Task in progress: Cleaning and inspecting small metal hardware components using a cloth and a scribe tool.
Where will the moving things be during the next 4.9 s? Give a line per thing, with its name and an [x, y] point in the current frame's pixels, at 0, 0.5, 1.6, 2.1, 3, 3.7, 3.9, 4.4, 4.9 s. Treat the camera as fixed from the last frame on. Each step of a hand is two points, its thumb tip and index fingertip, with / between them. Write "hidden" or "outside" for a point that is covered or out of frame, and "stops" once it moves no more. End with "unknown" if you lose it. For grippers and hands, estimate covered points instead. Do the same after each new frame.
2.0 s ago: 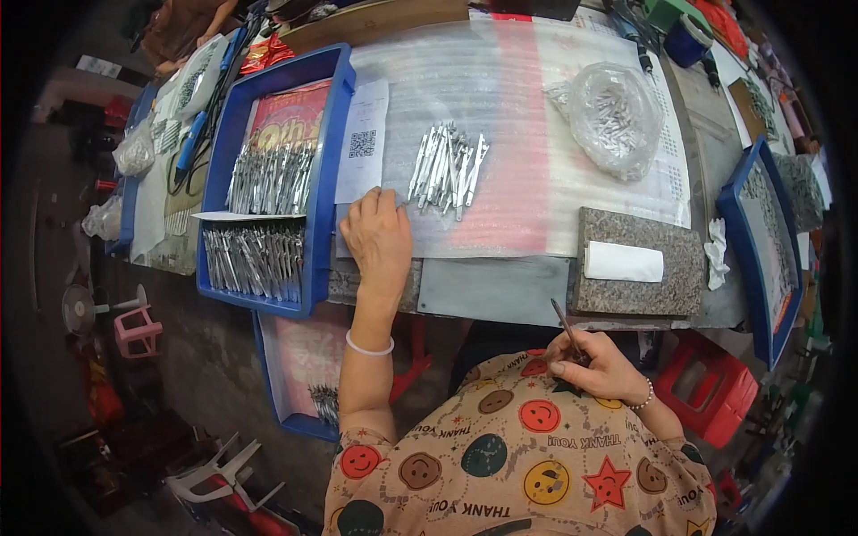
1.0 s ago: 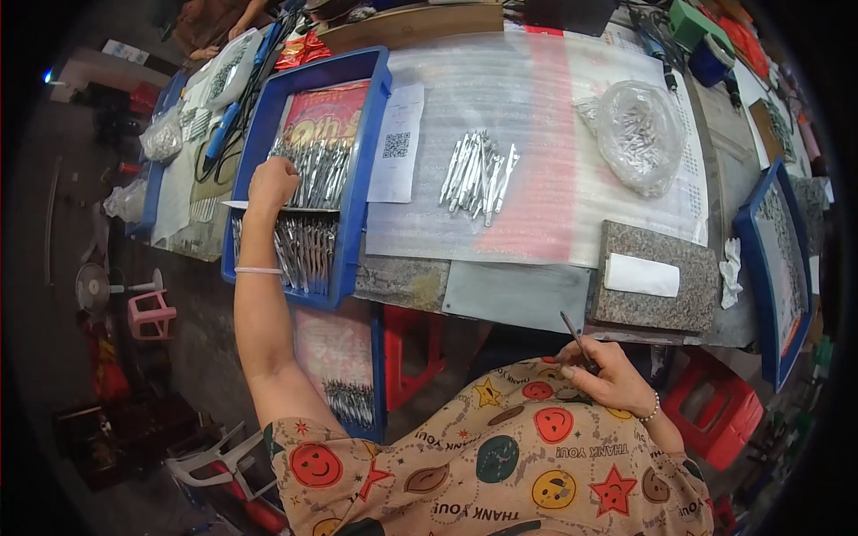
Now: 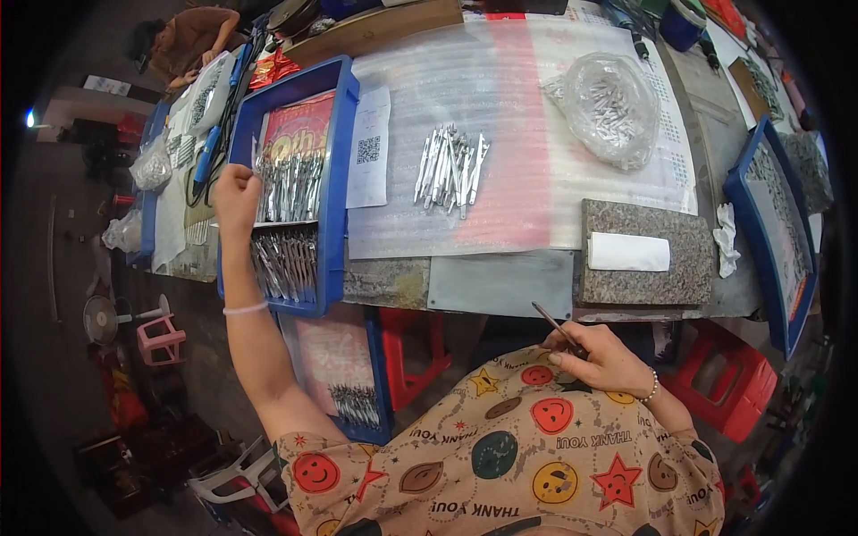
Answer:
screwdriver with black and red handle: [566, 336] [602, 330] [599, 106] [607, 97] [665, 276] [642, 342] [636, 344] [655, 336] [620, 347]
slim silver metal strip: [253, 161] [470, 311] [527, 334] [535, 333] [584, 318] [581, 335] [582, 330] [593, 336] [588, 339]
small silvery-white insert: hidden hidden hidden hidden [602, 303] [600, 322] [596, 326] [604, 320] [584, 322]
left hand: [256, 178]/[253, 176] [452, 316]/[448, 304] [522, 339]/[533, 323] [530, 336]/[543, 327] [580, 308]/[588, 299] [582, 317]/[584, 320] [580, 321]/[587, 316] [566, 301]/[585, 303] [563, 300]/[582, 290]
right hand: [555, 361]/[552, 346] [595, 333]/[581, 336] [614, 118]/[614, 115] [625, 110]/[626, 107] [620, 303]/[627, 295] [619, 338]/[619, 322] [615, 344]/[614, 328] [621, 334]/[617, 321] [602, 345]/[603, 324]

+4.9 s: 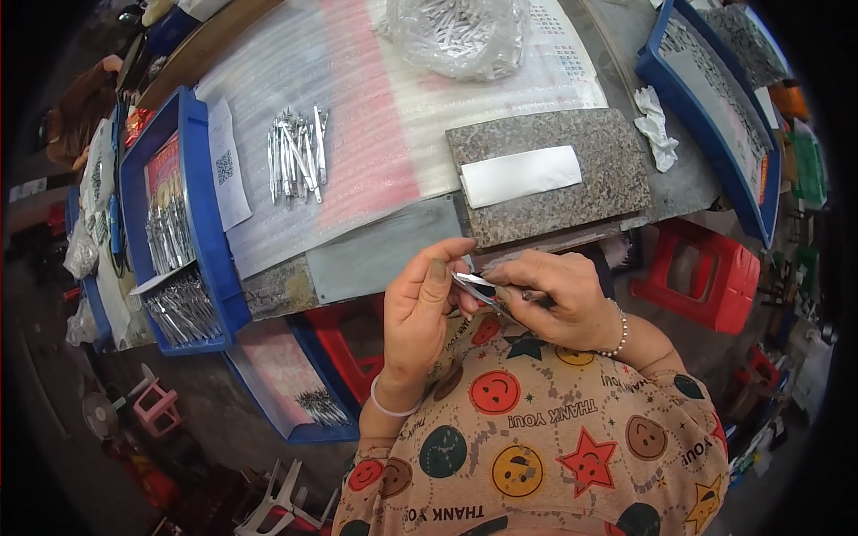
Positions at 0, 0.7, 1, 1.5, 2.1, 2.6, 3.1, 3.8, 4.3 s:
screwdriver with black and red handle: [531, 296] [536, 308] [535, 319] [549, 314] [631, 197] [643, 222] [574, 175] [526, 204] [527, 202]
slim silver metal strip: [485, 297] [491, 296] [491, 294] [506, 271] [517, 183] [518, 188] [500, 193] [485, 197] [485, 197]
small silvery-white insert: [473, 280] [480, 285] [478, 283] [504, 268] [501, 186] [506, 192] hidden hidden hidden
left hand: [436, 262]/[464, 241] [455, 267]/[481, 258] [457, 264]/[483, 261] [489, 262]/[498, 249] [481, 194]/[480, 185] [484, 212]/[487, 194] [468, 208]/[466, 197] stops
right hand: [508, 299]/[496, 277] [514, 313]/[501, 289] [516, 312]/[501, 292] [537, 287]/[523, 269] [628, 185]/[580, 168] [582, 207]/[566, 177] [544, 167]/[529, 167] [483, 207]/[493, 196] [484, 200]/[482, 189]

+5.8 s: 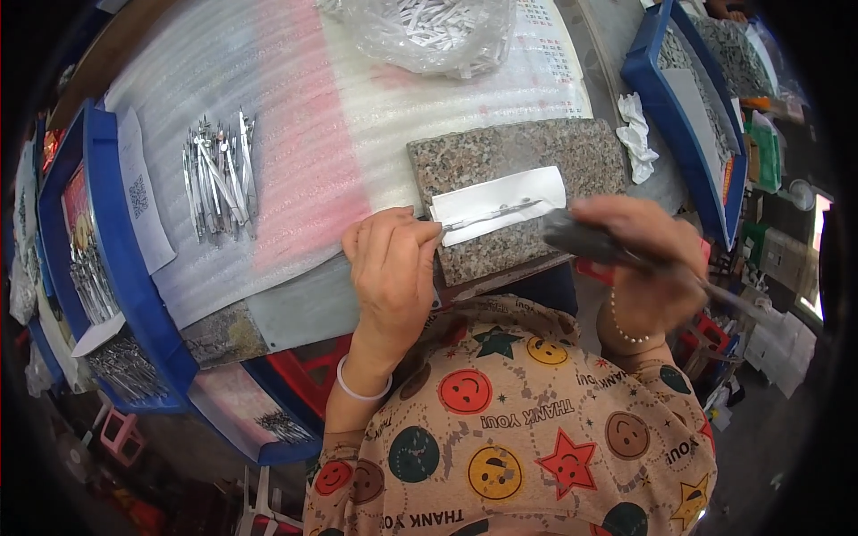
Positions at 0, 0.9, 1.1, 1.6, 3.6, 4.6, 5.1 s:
screwdriver with black and red handle: [650, 264] [609, 251] [609, 254] [600, 259] [515, 42] stops
slim silver metal strip: [491, 214] [491, 215] [491, 214] [491, 215] [483, 310] [496, 245] [497, 256]
small silvery-white insert: [468, 221] [468, 222] [468, 221] [468, 221] hidden [491, 276] [491, 283]
crumpled white cloth: [635, 137] [635, 137] [635, 137] [635, 137] [630, 119] [496, 249] [498, 247]
left hand: [434, 238]/[431, 229] [435, 237]/[431, 229] [434, 236]/[431, 228] [431, 233]/[430, 228] [448, 322]/[454, 279] [482, 306]/[500, 276] [485, 310]/[504, 279]
right hand: [662, 252]/[601, 229] [602, 234]/[555, 240] [597, 238]/[551, 242] [577, 245]/[535, 244] [625, 131]/[632, 112] [520, 283]/[518, 266] [513, 282]/[515, 272]

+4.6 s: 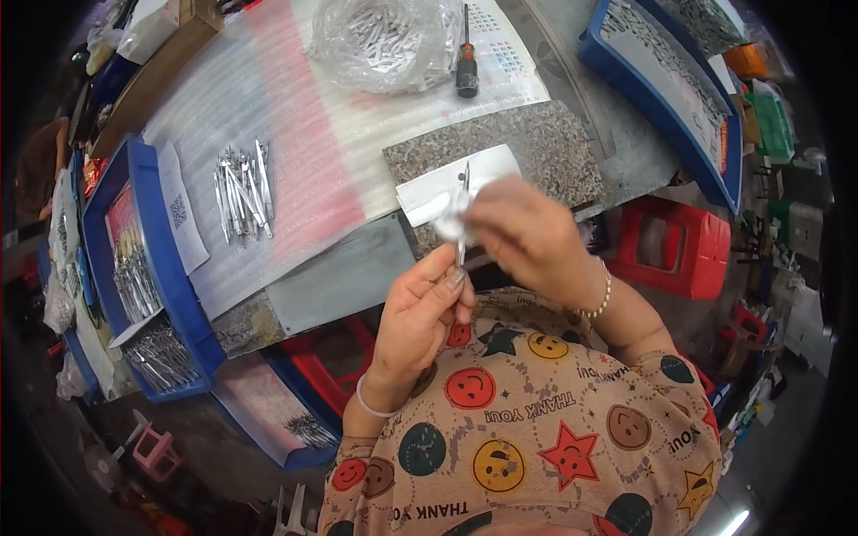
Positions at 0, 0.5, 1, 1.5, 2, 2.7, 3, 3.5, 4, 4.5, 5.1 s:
screwdriver with black and red handle: [466, 52] [466, 52] [466, 52] [466, 52] [466, 52] [466, 52] [472, 53] [486, 46] [517, 90] [579, 158] [511, 200]
slim silver metal strip: [463, 221] [466, 231] [466, 233] [464, 232] [462, 230] [434, 222] [426, 223] [414, 221] [377, 207] [392, 186] [456, 207]
small silvery-white insert: [461, 249] [464, 256] [463, 253] [462, 257] [456, 256] [434, 245] [425, 246] [416, 244] [380, 229] hidden hidden
crumpled white cloth: [453, 218] [459, 220] [466, 212] [457, 221] [586, 106] [593, 96] stops
left hand: [454, 275]/[472, 250] [458, 279]/[478, 253] [455, 277]/[479, 253] [453, 275]/[476, 256] [439, 286]/[474, 247] [425, 281]/[451, 237] [417, 280]/[434, 234] [409, 280]/[427, 235] [379, 268]/[387, 225] [374, 241]/[380, 226] [440, 227]/[438, 219]
right hand: [480, 247]/[471, 230] [477, 249]/[473, 237] [475, 248]/[468, 233] [473, 251]/[466, 237] [595, 115]/[595, 104] [513, 70]/[515, 48] [469, 58]/[483, 30] [493, 41]/[490, 44] [544, 98]/[512, 91] [588, 145]/[576, 189] [478, 197]/[476, 187]

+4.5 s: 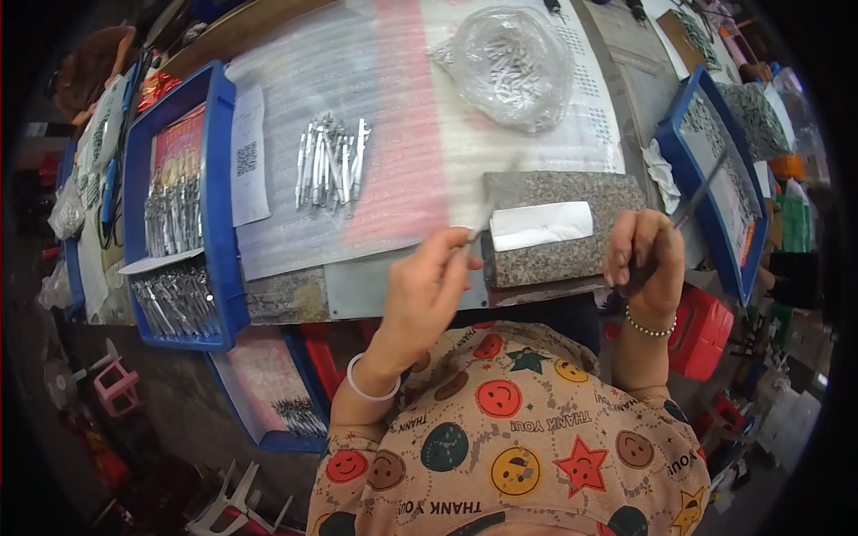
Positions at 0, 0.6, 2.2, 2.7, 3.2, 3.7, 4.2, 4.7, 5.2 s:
screwdriver with black and red handle: [664, 234] [600, 249] [643, 269] [616, 260] [595, 254] [559, 234] [525, 230] [518, 279] [497, 301]
slim silver metal strip: [491, 208] [534, 244] [553, 236] [559, 260] [543, 259] [519, 253] [357, 173] [365, 157] [360, 167]
small silvery-white insert: hidden hidden [536, 240] [546, 266] [529, 266] [498, 262] [348, 193] hidden hidden
left hand: [460, 253]/[468, 240] [516, 257]/[517, 249] [511, 252]/[515, 244] [498, 283]/[507, 274] [481, 288]/[486, 280] [459, 287]/[460, 279] [335, 229]/[330, 222] [341, 201]/[341, 194] outside
right hand: [667, 226]/[645, 256] [565, 240]/[565, 232] [627, 258]/[612, 254] [578, 271]/[567, 244] [562, 267]/[550, 237] [535, 248]/[524, 234] [503, 237]/[493, 217] [493, 291]/[485, 282] [475, 309]/[468, 294]

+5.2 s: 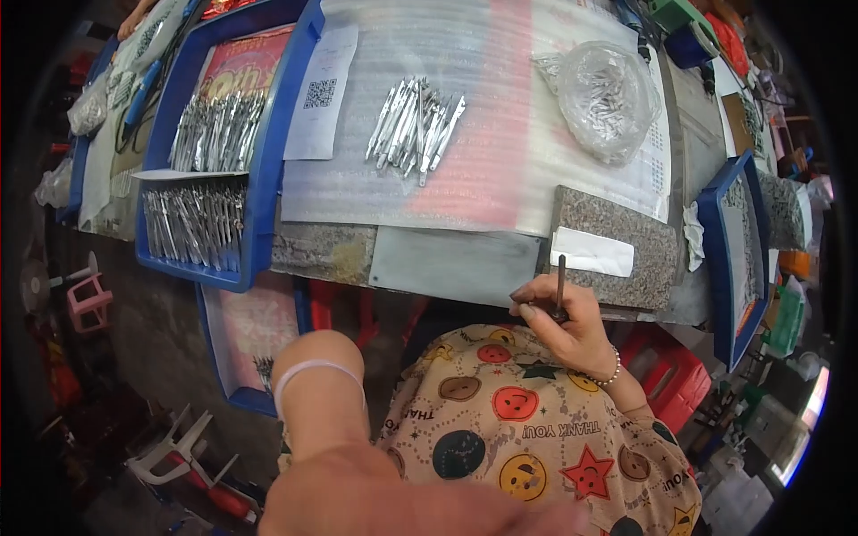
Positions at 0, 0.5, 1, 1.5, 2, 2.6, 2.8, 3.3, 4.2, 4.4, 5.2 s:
screwdriver with black and red handle: [559, 306] [557, 309] [547, 308] [547, 312] [541, 306] [521, 309] [512, 313] [516, 316] [632, 106] [588, 89] [630, 81]
slim silver metal strip: hidden hidden hidden hidden hidden hidden hidden [216, 125] [487, 297] [493, 309] [504, 321]
left hand: outside/[642, 505] outside [460, 463]/[523, 442] [176, 327]/[158, 265] [188, 148]/[191, 137] [246, 137]/[242, 133] [245, 144]/[240, 140] [216, 135]/[214, 144] [464, 299]/[472, 283] [473, 311]/[483, 297] [484, 314]/[495, 304]
right hand: [523, 310]/[519, 294] [525, 315]/[520, 305] [516, 322]/[510, 305] [512, 321]/[508, 307] [511, 317]/[508, 304] [504, 320]/[499, 304] [497, 326]/[491, 311] [505, 330]/[503, 312] [621, 123]/[619, 112] [599, 110]/[602, 106] [621, 96]/[625, 97]

